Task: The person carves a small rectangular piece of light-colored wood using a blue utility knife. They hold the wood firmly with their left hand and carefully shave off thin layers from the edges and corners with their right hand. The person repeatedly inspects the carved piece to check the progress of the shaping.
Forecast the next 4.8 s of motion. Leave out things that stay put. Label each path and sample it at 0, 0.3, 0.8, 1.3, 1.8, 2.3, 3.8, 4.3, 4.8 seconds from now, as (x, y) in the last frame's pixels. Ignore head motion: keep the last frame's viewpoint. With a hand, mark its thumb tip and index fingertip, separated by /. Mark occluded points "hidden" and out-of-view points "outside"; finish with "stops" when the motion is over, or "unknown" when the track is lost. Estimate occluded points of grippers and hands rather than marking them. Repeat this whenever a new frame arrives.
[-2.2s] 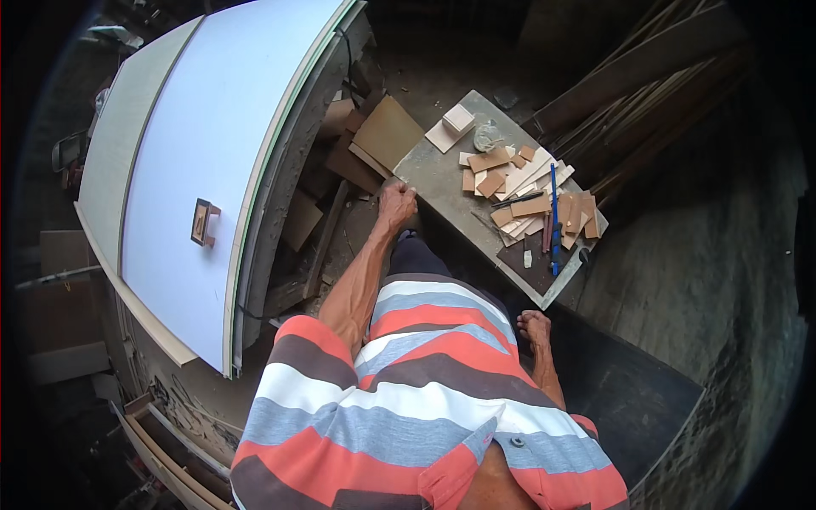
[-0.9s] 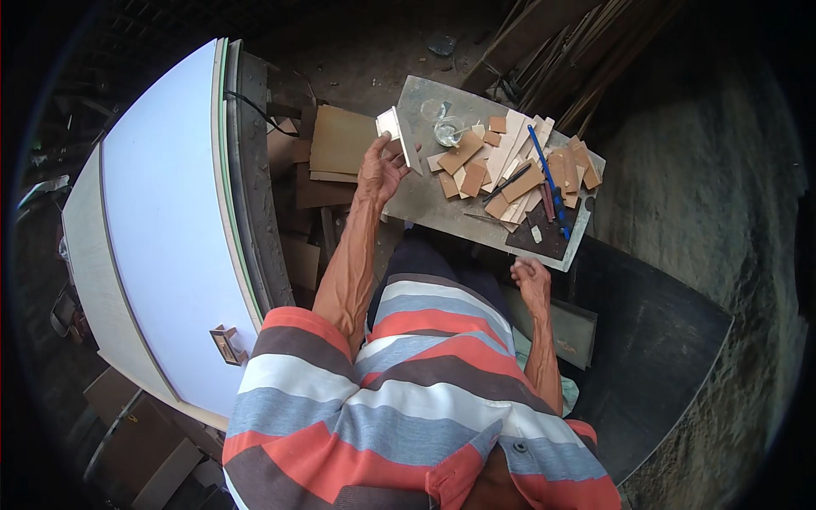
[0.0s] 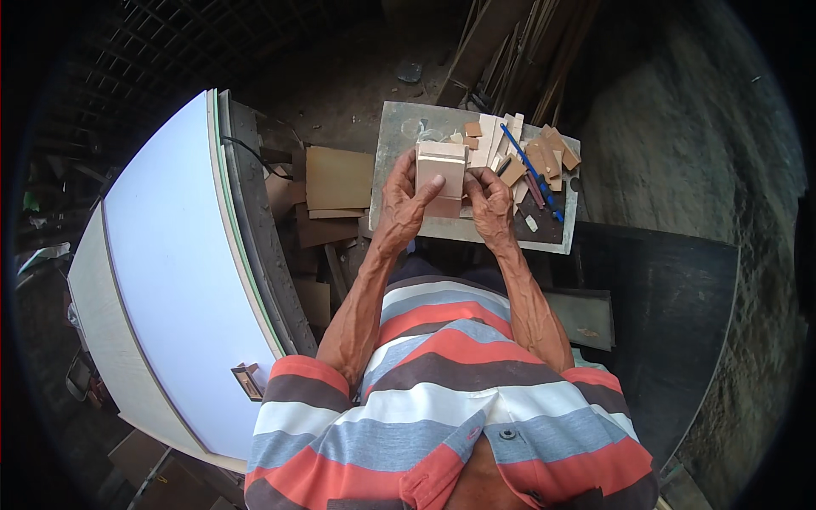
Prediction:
small wooden box assembly on a flat base: (441, 175) (461, 172) (503, 187) (534, 188) (539, 187) (541, 190) (521, 182) (520, 191) (519, 195)
left hand: (443, 178)/(427, 148) (469, 186)/(442, 150) (501, 204)/(486, 166) (519, 209)/(520, 173) (526, 205)/(522, 167) (528, 213)/(542, 181) (543, 204)/(505, 169) (542, 213)/(506, 181) (538, 216)/(506, 182)
right hand: (463, 177)/(458, 180) (500, 163)/(493, 154) (510, 199)/(510, 168) (532, 209)/(540, 170) (536, 206)/(545, 169) (558, 192)/(541, 164) (540, 207)/(535, 183) (534, 215)/(531, 186) (529, 215)/(528, 186)

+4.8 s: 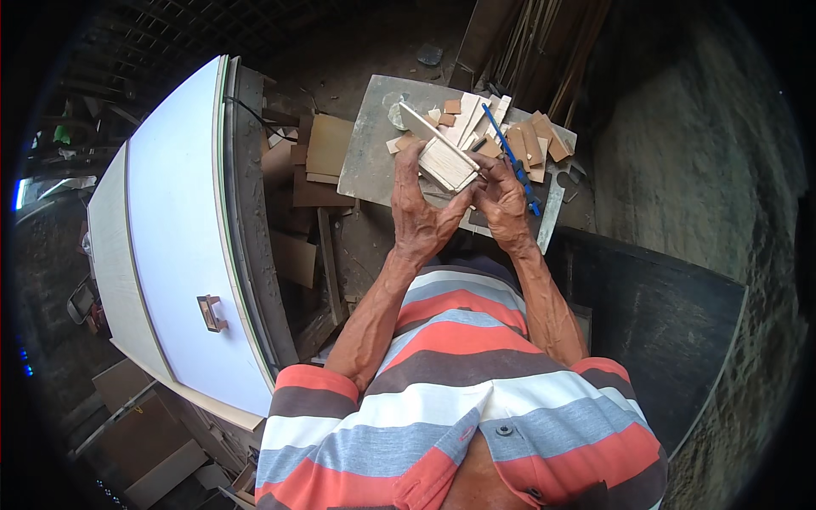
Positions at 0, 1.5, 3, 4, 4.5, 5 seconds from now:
small wooden box assembly on a flat base: (445, 161) (428, 169) (354, 182) (369, 173) (397, 158) (399, 156)
short pale flat stick with a dark side: hidden hidden hidden (448, 179) (400, 181) (399, 182)
left hand: (471, 188)/(427, 145) (418, 153)/(420, 137) (342, 177)/(341, 174) (356, 166)/(362, 165) (381, 152)/(393, 153) (390, 151)/(396, 154)
right hand: (465, 188)/(465, 156) (459, 151)/(449, 139) (427, 172)/(440, 158) (452, 191)/(457, 195) (417, 202)/(419, 193) (415, 199)/(419, 197)

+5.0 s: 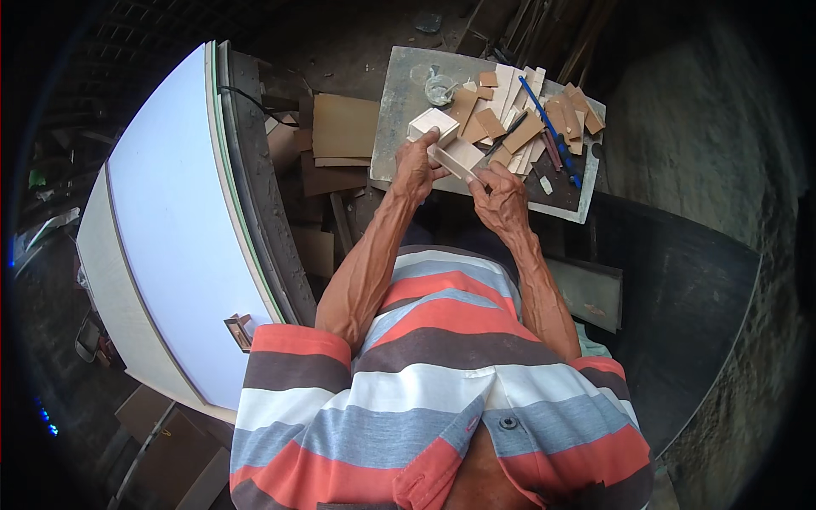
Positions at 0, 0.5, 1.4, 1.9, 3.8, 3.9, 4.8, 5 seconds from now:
small wooden box assembly on a flat base: (442, 135) (439, 142) (440, 138) (438, 133) (430, 136) (430, 136) (400, 150) (398, 155)
short pale flat stick with a dark side: (453, 164) (453, 166) (450, 166) (447, 161) (448, 173) (448, 173) (481, 166) (471, 154)
left hand: (436, 130)/(436, 133) (437, 135)/(436, 137) (438, 136)/(440, 137) (440, 147)/(441, 135) (421, 131)/(429, 136) (420, 131)/(429, 136) (392, 149)/(392, 149) (389, 157)/(387, 157)
right hand: (474, 182)/(476, 179) (475, 180)/(478, 180) (472, 178)/(476, 179) (471, 175)/(474, 176) (451, 186)/(454, 183) (450, 187)/(454, 184) (486, 182)/(489, 167) (481, 165)/(484, 164)

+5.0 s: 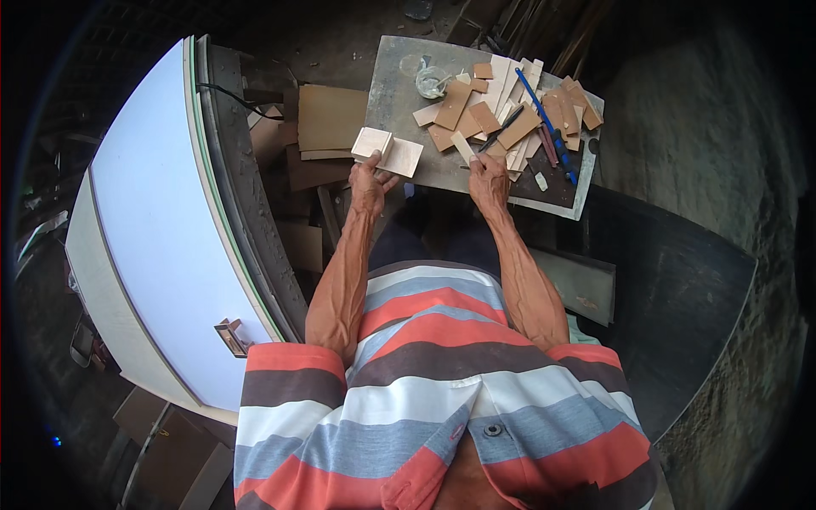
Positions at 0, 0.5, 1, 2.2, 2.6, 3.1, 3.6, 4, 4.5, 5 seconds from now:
small wooden box assembly on a flat base: (386, 150) (395, 149) (403, 146) (420, 136) (430, 131) stops
short pale flat stick with a dark side: (464, 149) (462, 101) stops
long pale wood strip: (532, 79) (532, 79) (532, 79) (532, 79) (532, 79) (532, 79) (532, 79) (533, 66) (531, 62) (532, 76)
left hand: (377, 152)/(375, 151) (385, 152)/(378, 152) (396, 151)/(387, 146) (426, 168)/(406, 146) (488, 129)/(485, 119) (505, 101)/(498, 90) (515, 70)/(504, 58) (522, 73)/(509, 57) (521, 63)/(507, 57) (522, 49)/(508, 47)
right hand: (474, 160)/(477, 158) (506, 121)/(505, 116) (523, 128)/(526, 133) (531, 187)/(537, 184) (533, 182)/(534, 183) (534, 186)/(536, 185) (535, 188)/(539, 186) (538, 189)/(540, 190) (538, 188)/(544, 184) (549, 167)/(560, 154)

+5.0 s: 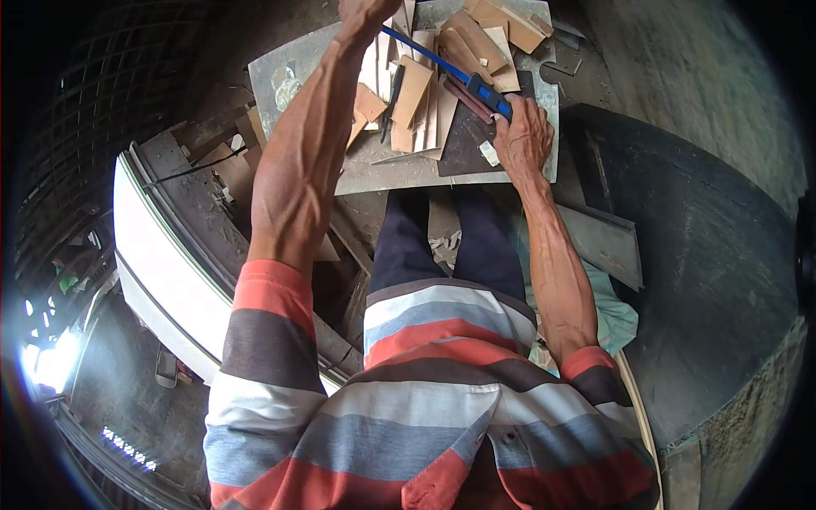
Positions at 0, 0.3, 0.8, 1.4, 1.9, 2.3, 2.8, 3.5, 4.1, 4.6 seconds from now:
blue-handled saw with a long thin blade: (462, 78) (471, 83) (484, 85) (510, 79) (499, 124) (456, 158) (498, 151) (556, 194) (557, 164) (556, 162)
long pale wood strip: (407, 19) (410, 29) (406, 38) (373, 46) (429, 161) (427, 172) (400, 209) (463, 193) (476, 173) (476, 170)
left hand: outside outside outside (408, 30)/(395, 6) (435, 152)/(427, 162) (436, 156)/(436, 163) (453, 159)/(443, 147) (515, 162)/(519, 146) (537, 152)/(546, 136) (539, 154)/(554, 140)
right hand: (500, 119)/(510, 97) (513, 130)/(524, 112) (506, 131)/(518, 131) (517, 129)/(519, 126) (515, 186)/(510, 172) (499, 209)/(494, 179) (512, 209)/(508, 186) (544, 220)/(559, 193) (534, 211)/(554, 185) (526, 212)/(548, 185)

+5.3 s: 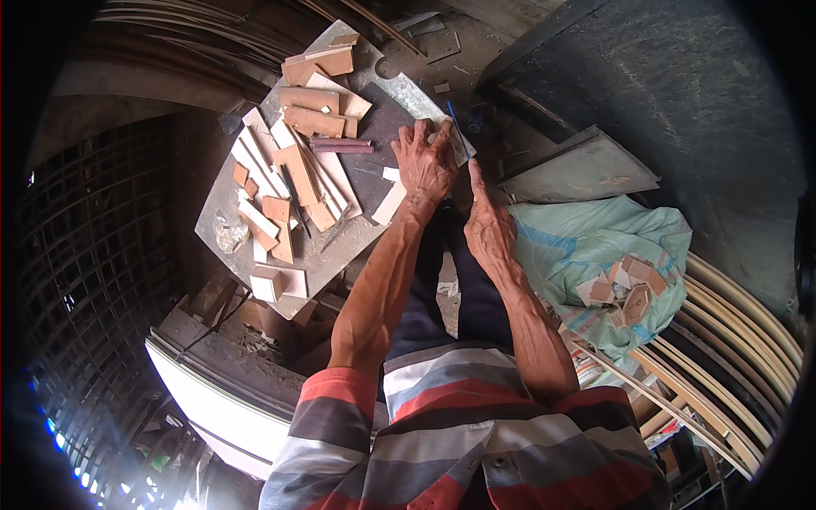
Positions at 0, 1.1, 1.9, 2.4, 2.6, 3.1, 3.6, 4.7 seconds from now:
blue-handled saw with a long thin blade: (460, 135) (453, 112) (458, 120) (458, 123) (455, 111) (457, 112) (458, 114) (454, 109)
right hand: (478, 212)/(477, 163) (470, 188)/(472, 135) (468, 197)/(472, 148) (473, 195)/(474, 141) (471, 192)/(473, 138) (473, 190)/(473, 139) (468, 194)/(473, 141) (467, 177)/(470, 128)

